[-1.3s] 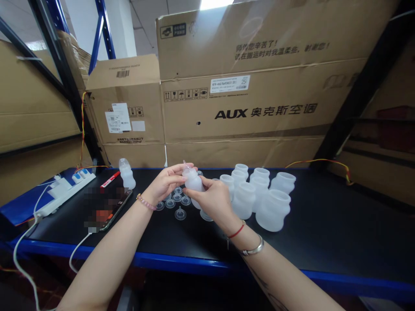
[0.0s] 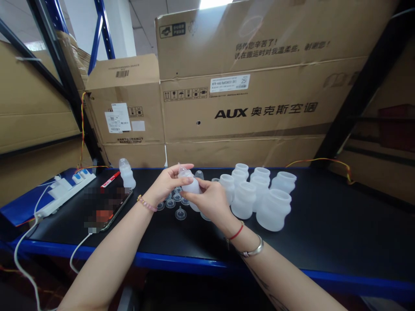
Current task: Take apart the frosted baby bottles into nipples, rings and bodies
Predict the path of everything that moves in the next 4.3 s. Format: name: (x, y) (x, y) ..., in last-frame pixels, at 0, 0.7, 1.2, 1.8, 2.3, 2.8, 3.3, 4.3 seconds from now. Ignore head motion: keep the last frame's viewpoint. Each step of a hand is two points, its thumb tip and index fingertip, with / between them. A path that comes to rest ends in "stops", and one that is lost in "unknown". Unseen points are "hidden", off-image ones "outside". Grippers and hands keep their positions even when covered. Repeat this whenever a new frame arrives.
frosted baby bottle body: (192, 188) (192, 187) (194, 186) (195, 178) (207, 167) (229, 169) hidden hidden
frosted screw ring: (186, 176) (186, 176) (183, 174) (174, 164) (197, 155) (231, 159) (214, 152) (202, 176)
clear silicone nipple: (183, 170) (183, 170) (180, 170) (168, 163) (192, 155) (226, 156) (211, 151) (200, 174)
left hand: (193, 179)/(194, 167) (195, 176)/(193, 170) (193, 175)/(190, 170) (185, 163)/(177, 160) (203, 156)/(196, 153) (235, 165)/(231, 158) (225, 155)/(218, 151) (211, 184)/(208, 174)
right hand: (184, 192)/(185, 189) (184, 190)/(186, 187) (187, 190)/(188, 189) (189, 180)/(196, 174) (261, 174)/(236, 176) (270, 175)/(239, 182) (218, 170)/(223, 191) (204, 172)/(199, 182)

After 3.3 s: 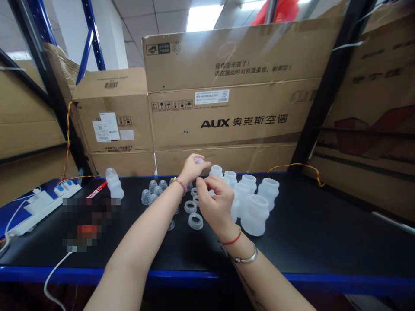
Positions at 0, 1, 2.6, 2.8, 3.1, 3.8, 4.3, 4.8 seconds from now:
frosted screw ring: (200, 161) (187, 185) (178, 189) (176, 190) stops
clear silicone nipple: (196, 160) (185, 183) hidden hidden hidden (170, 190) stops
left hand: (210, 164)/(204, 159) (196, 193)/(193, 182) (178, 196)/(181, 194) (177, 196)/(180, 195) (174, 196)/(179, 193) (173, 192)/(174, 187) (176, 193)/(180, 188) (177, 193)/(178, 187)
right hand: (200, 179)/(205, 199) (190, 180)/(184, 191) (174, 189)/(188, 198) (173, 190)/(187, 199) (176, 189)/(186, 197) (177, 186)/(180, 192) (179, 186)/(187, 194) (177, 186)/(187, 193)

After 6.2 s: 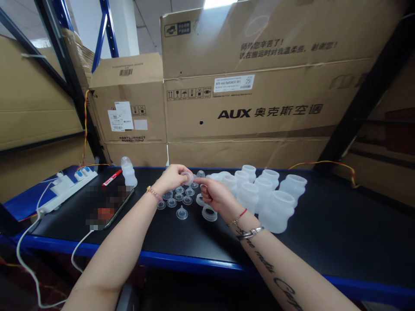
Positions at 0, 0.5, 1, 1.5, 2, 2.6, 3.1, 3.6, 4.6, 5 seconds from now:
frosted screw ring: (187, 177) (188, 178) (188, 178) (188, 180) (194, 193) (199, 204) stops
frosted baby bottle body: (130, 178) (130, 178) (130, 178) (130, 178) (130, 178) (130, 178) (148, 170) (170, 161) (193, 184) (192, 183)
frosted screw ring: (127, 167) (127, 167) (127, 167) (127, 167) (127, 167) (127, 167) (140, 158) (156, 149) (183, 168) (182, 167)
clear dome bottle cap: (126, 161) (126, 161) (126, 161) (126, 161) (126, 161) (126, 161) (137, 153) (149, 144) (177, 162) (176, 160)
left hand: (187, 179)/(192, 177) (180, 176)/(185, 175) (191, 182)/(192, 181) (193, 187)/(200, 174) (198, 203)/(195, 190) (199, 207)/(201, 197) (137, 161)/(117, 150) (164, 144)/(152, 134) (192, 152)/(184, 157) (189, 150)/(182, 157)
right hand: (194, 180)/(206, 183) (195, 183)/(198, 184) (189, 179)/(200, 190) (192, 177)/(200, 184) (204, 175)/(202, 179) (203, 177)/(199, 179) (199, 178)/(197, 183) (192, 177)/(192, 177) (188, 187)/(189, 188) (187, 186)/(190, 189)

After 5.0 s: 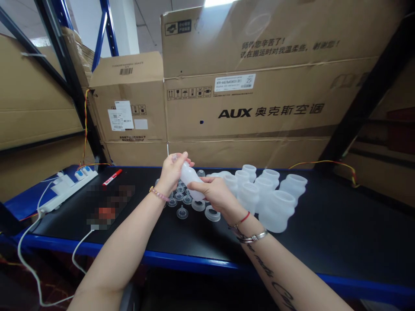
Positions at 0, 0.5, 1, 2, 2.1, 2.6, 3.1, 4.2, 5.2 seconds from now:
frosted baby bottle body: (193, 182) (201, 187) (202, 183) (195, 185) (196, 186) (197, 180) (199, 188) (222, 200) (222, 195)
frosted screw ring: (183, 167) (192, 173) (198, 164) (191, 167) (191, 168) (192, 165) (201, 165) (227, 178) (227, 174)
clear silicone nipple: hidden (187, 165) (197, 156) (189, 160) (189, 160) (190, 158) (201, 156) (226, 168) (228, 164)
clear dome bottle cap: (177, 160) (153, 151) (153, 160) (155, 178) stops
left hand: (189, 150)/(183, 156) (153, 139)/(152, 147) (158, 171)/(155, 167) (198, 168)/(200, 162) (200, 167)/(200, 162) (206, 165)/(199, 161) (204, 163)/(206, 157) (215, 221)/(219, 201) (197, 199)/(199, 195)
right hand: (188, 185)/(191, 189) (195, 188)/(195, 188) (195, 180)/(198, 182) (189, 186)/(191, 185) (189, 187)/(190, 183) (189, 185)/(190, 181) (189, 188)/(190, 182) (214, 205)/(213, 194) (212, 198)/(215, 194)

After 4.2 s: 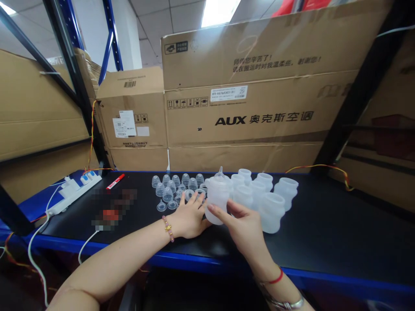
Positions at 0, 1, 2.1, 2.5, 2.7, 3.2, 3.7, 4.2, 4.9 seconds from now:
frosted baby bottle body: (217, 201) (216, 197) (202, 214) (203, 218) (206, 216) (207, 215) (206, 216) (205, 214) (219, 211)
frosted screw ring: (220, 181) (221, 177) (202, 195) (207, 199) (209, 200) (209, 200) (207, 198) (208, 198) (200, 187)
clear silicone nipple: (220, 172) (223, 169) (202, 188) (207, 194) (209, 194) (210, 195) (208, 193) (208, 193) (196, 186)
left hand: (213, 222)/(217, 204) (196, 202)/(198, 198) (217, 203)/(210, 191) (217, 202)/(214, 192) (212, 201)/(216, 193) (217, 208)/(219, 192) (221, 205)/(212, 193) (216, 206)/(218, 189) (210, 187)/(207, 182)
right hand: (210, 205)/(210, 196) (208, 199)/(211, 196) (196, 213)/(201, 205) (201, 213)/(206, 207) (201, 213)/(206, 203) (202, 213)/(208, 203) (202, 214)/(208, 215) (199, 213)/(206, 206) (213, 211)/(224, 204)

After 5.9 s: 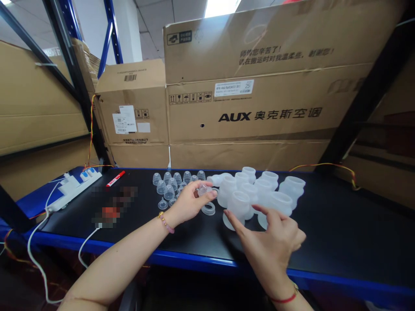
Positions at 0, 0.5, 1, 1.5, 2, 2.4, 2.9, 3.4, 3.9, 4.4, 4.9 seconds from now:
frosted screw ring: (206, 192) (204, 185) (195, 192) (197, 193) (191, 195) (189, 197) (185, 195) (183, 197) (182, 199) (185, 194) (188, 192)
clear silicone nipple: (202, 189) (202, 182) (194, 187) (194, 191) (189, 194) (188, 196) (184, 194) (183, 196) (182, 198) (182, 192) (181, 189)
left hand: (218, 193)/(214, 187) (209, 187)/(208, 178) (202, 202)/(203, 189) (196, 186)/(202, 185) (196, 196)/(195, 186) (192, 198)/(196, 192) (188, 195)/(192, 190) (188, 200)/(188, 194) (188, 204)/(192, 200) (188, 195)/(191, 193) (188, 194)/(192, 189)
right hand: (228, 208)/(252, 205) (225, 207)/(224, 223) (196, 194)/(200, 203) (200, 187)/(206, 196) (194, 193)/(203, 201) (192, 194)/(202, 205) (190, 190)/(198, 201) (189, 192)/(196, 201) (189, 196)/(197, 204) (191, 190)/(193, 199) (191, 193)/(199, 199)

